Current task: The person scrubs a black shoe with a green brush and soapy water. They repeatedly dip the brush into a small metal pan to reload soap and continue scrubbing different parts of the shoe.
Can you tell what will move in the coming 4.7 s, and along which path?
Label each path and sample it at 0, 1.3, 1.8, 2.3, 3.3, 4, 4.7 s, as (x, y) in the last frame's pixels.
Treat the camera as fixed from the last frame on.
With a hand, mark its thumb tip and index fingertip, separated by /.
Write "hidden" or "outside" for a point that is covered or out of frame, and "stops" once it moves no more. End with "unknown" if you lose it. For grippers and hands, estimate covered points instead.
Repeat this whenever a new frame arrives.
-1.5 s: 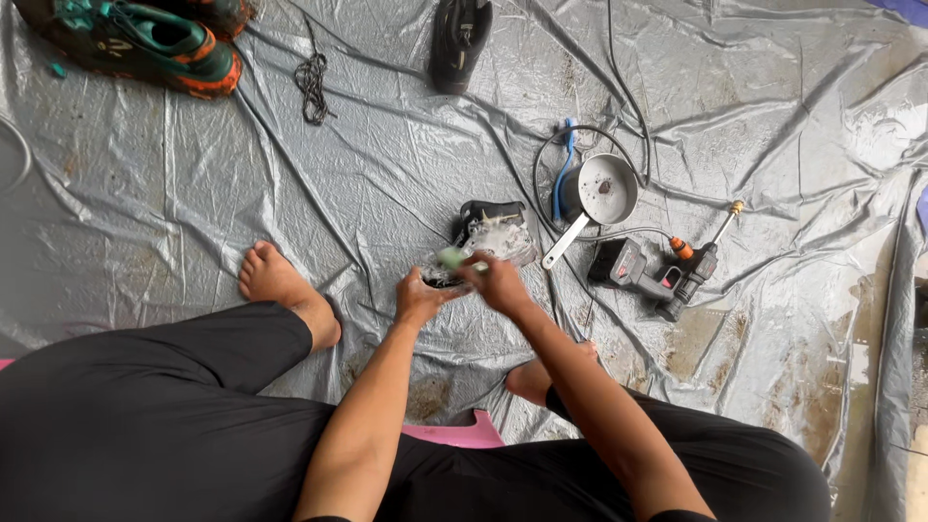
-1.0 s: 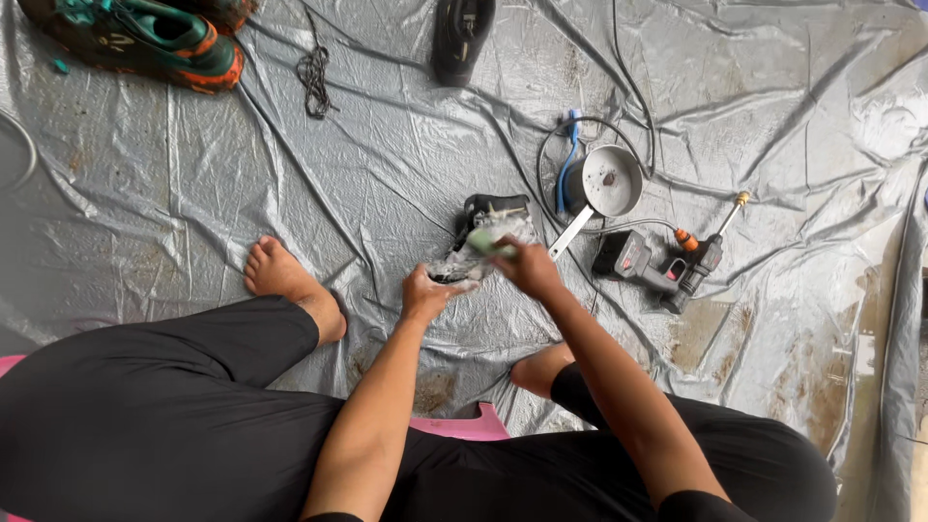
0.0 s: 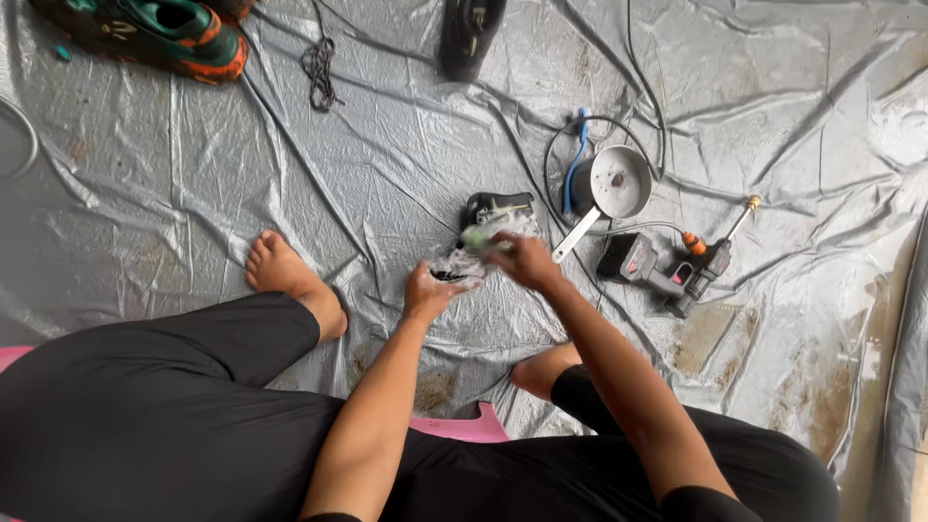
green scrub brush: (481, 239) (452, 269) (501, 233) (453, 279) stops
right hand: (479, 260)/(481, 249) (458, 285)/(458, 269) (503, 252)/(503, 243) (461, 298)/(461, 286) (458, 294)/(457, 281) (464, 292)/(461, 277) (455, 297)/(455, 281)

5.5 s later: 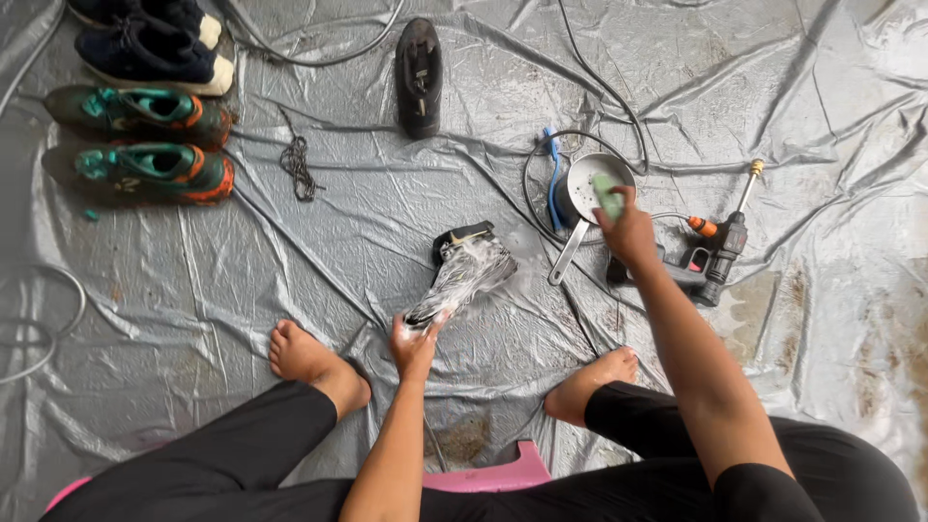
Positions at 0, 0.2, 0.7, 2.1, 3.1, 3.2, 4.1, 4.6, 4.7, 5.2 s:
soapy black shoe: (464, 274) (461, 272) (467, 272) (449, 312) (448, 310) (448, 309) (461, 305) stops
green scrub brush: (608, 196) (607, 210) (524, 220) (446, 290) (442, 287) (456, 276) (441, 283) (481, 257) (455, 271) (477, 262)
left hand: (454, 313)/(425, 310) (439, 324)/(411, 321) (444, 245)/(434, 248) (413, 298)/(438, 307) (424, 304)/(428, 304) (430, 306)/(425, 302) (472, 328)/(434, 298) (487, 331)/(443, 293) (489, 338)/(448, 299) (489, 327)/(444, 297)
right hand: (588, 212)/(606, 194) (601, 224)/(611, 211) (518, 239)/(529, 221) (450, 295)/(454, 282) (448, 298)/(453, 280) (459, 286)/(467, 270) (443, 300)/(452, 278) (479, 269)/(491, 257) (455, 284)/(466, 266) (476, 278)/(485, 263)

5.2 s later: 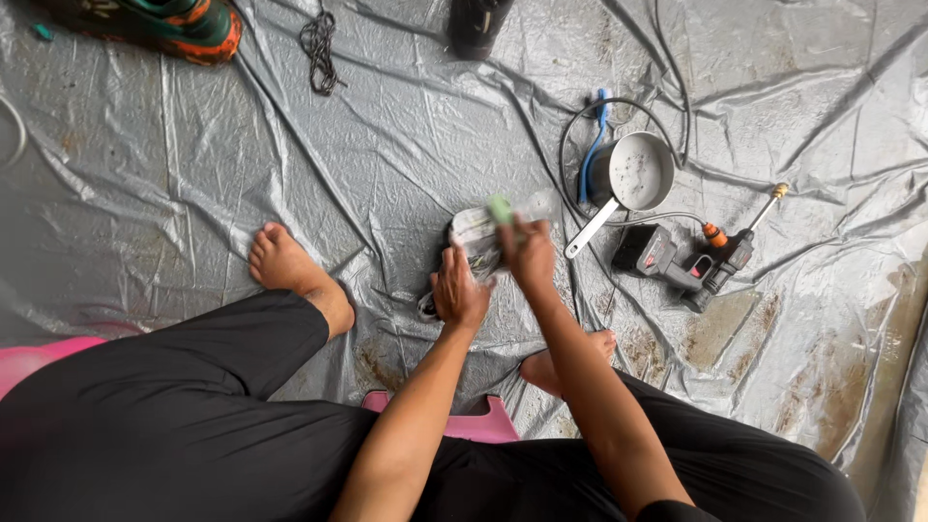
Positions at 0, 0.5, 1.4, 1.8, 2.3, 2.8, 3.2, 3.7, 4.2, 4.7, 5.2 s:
green scrub brush: (503, 213) (490, 226) (511, 205) (486, 214) (505, 215) (463, 239) (471, 241) (494, 228) (508, 239) (472, 284) (528, 222)
left hand: (495, 282)/(457, 240) (497, 288)/(463, 250) (498, 287)/(462, 247) (497, 283)/(463, 253) (498, 281)/(458, 243) (482, 272)/(447, 243) (490, 272)/(451, 247) (506, 273)/(453, 242) (489, 272)/(470, 242) (451, 263)/(451, 260) (451, 261)/(450, 256)
right hand: (498, 230)/(511, 217) (492, 247)/(500, 230) (508, 215)/(520, 207) (486, 230)/(497, 215) (500, 231)/(513, 220) (465, 262)/(471, 237) (479, 259)/(482, 236) (492, 250)/(503, 232) (513, 256)/(519, 236) (481, 298)/(479, 277) (529, 239)/(540, 224)

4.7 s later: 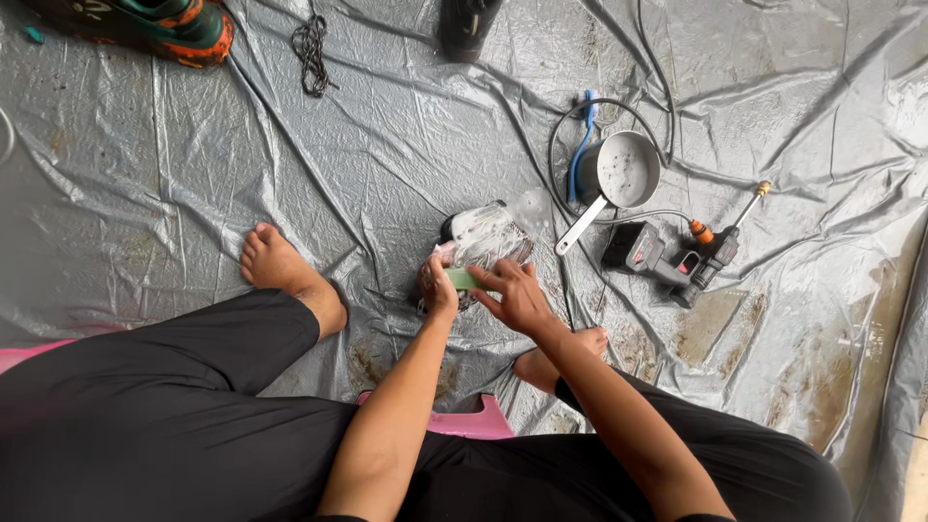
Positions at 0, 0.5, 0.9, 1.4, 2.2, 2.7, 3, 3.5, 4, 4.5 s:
green scrub brush: (463, 278) (518, 217) (507, 213) (468, 224) (497, 212) (478, 219) (470, 226) (494, 213) (507, 216) (478, 222)
left hand: (442, 259)/(442, 257) (442, 258)/(441, 253) (455, 255)/(455, 242) (450, 254)/(457, 250) (453, 247)/(454, 246) stops
right hand: (472, 292)/(469, 272) (519, 233)/(530, 218) (511, 232)/(521, 214) (479, 243)/(485, 220) (497, 230)/(507, 213) (488, 235)/(494, 216) (480, 243)/(485, 223) (501, 231)/(507, 213) (511, 236)/(520, 220) (480, 237)/(486, 220)

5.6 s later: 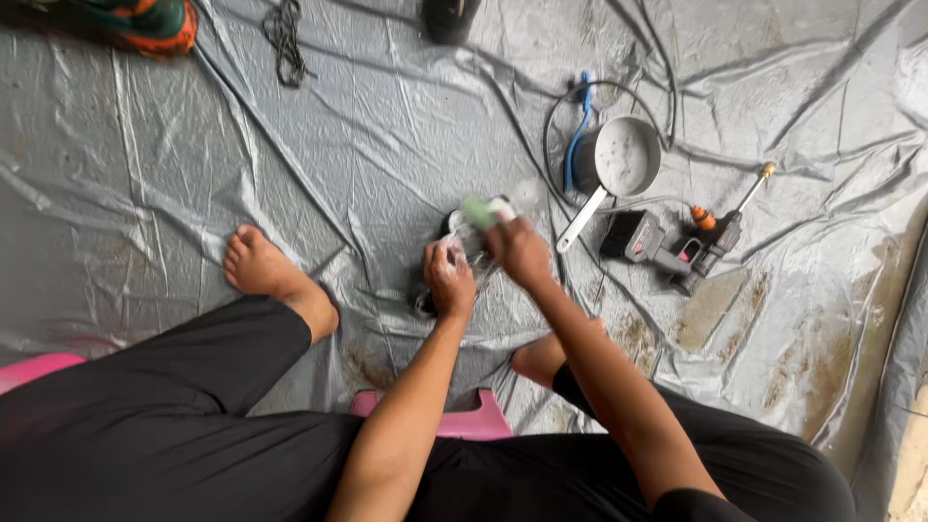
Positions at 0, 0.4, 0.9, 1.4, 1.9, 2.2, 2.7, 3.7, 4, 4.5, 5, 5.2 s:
green scrub brush: (480, 213) (519, 201) (470, 247) (519, 238) (443, 310) (438, 317) (539, 232) (527, 223) (524, 219) (449, 291) (532, 224) (467, 272)
left hand: (456, 245)/(455, 241) (459, 243)/(458, 240) (450, 245)/(453, 239) (463, 230)/(463, 235) (453, 237)/(455, 236) (450, 232)/(451, 233) (455, 231)/(449, 229) (458, 232)/(449, 232) (451, 228)/(450, 227) (445, 229)/(444, 231) (449, 230)/(443, 229) (449, 229)/(441, 223)
right hand: (488, 233)/(496, 216) (513, 218)/(528, 210) (477, 269)/(484, 246) (517, 258)/(533, 239) (457, 326)/(455, 302) (445, 334)/(443, 308) (532, 251)/(545, 236) (524, 245)/(535, 230) (524, 241)/(534, 223) (461, 311)/(462, 285) (525, 243)/(536, 230) (479, 289)/(479, 265)

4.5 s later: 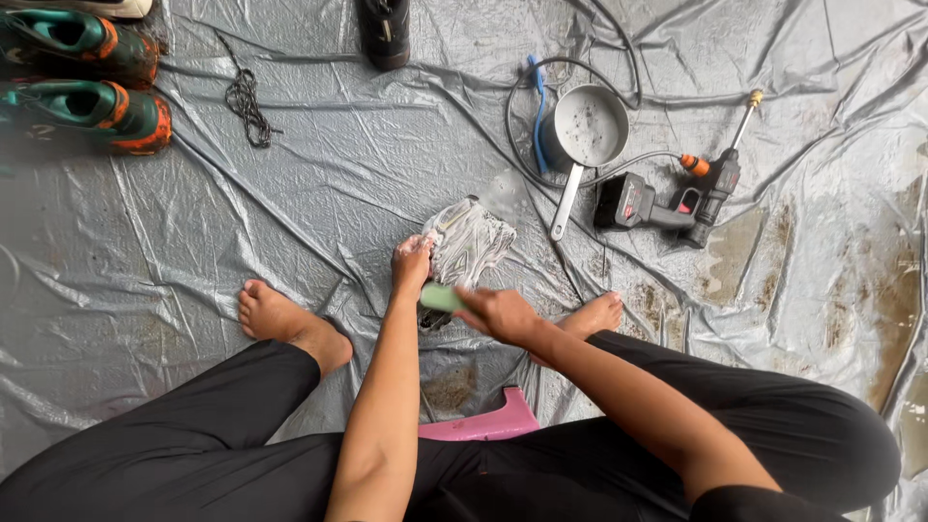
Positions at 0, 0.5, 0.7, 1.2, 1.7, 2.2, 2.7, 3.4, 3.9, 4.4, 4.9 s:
soapy black shoe: (463, 254) (460, 261) (462, 258) (451, 268) (456, 265) (462, 258) (460, 268) (462, 264) (463, 274) (469, 187) (427, 223)
green scrub brush: (442, 299) (510, 216) (454, 276) (467, 212) (475, 209) (448, 271) (476, 240) (527, 184) (583, 137) (523, 140) (485, 169)
left hand: (430, 241)/(431, 243) (434, 241)/(430, 241) (433, 240)/(426, 236) (431, 236)/(429, 235) (430, 246)/(427, 242) (427, 244)/(426, 241) (430, 241)/(429, 242) (432, 227)/(428, 230) (463, 210)/(456, 215) (462, 205)/(449, 209) (415, 230)/(416, 249)
right hand: (458, 315)/(454, 290) (506, 235)/(517, 221) (469, 290)/(465, 268) (467, 229)/(477, 217) (476, 227)/(487, 213) (464, 288)/(465, 266) (484, 257)/(492, 239) (529, 197)/(538, 188) (577, 154)/(587, 159) (517, 167)/(518, 156) (491, 191)/(493, 179)

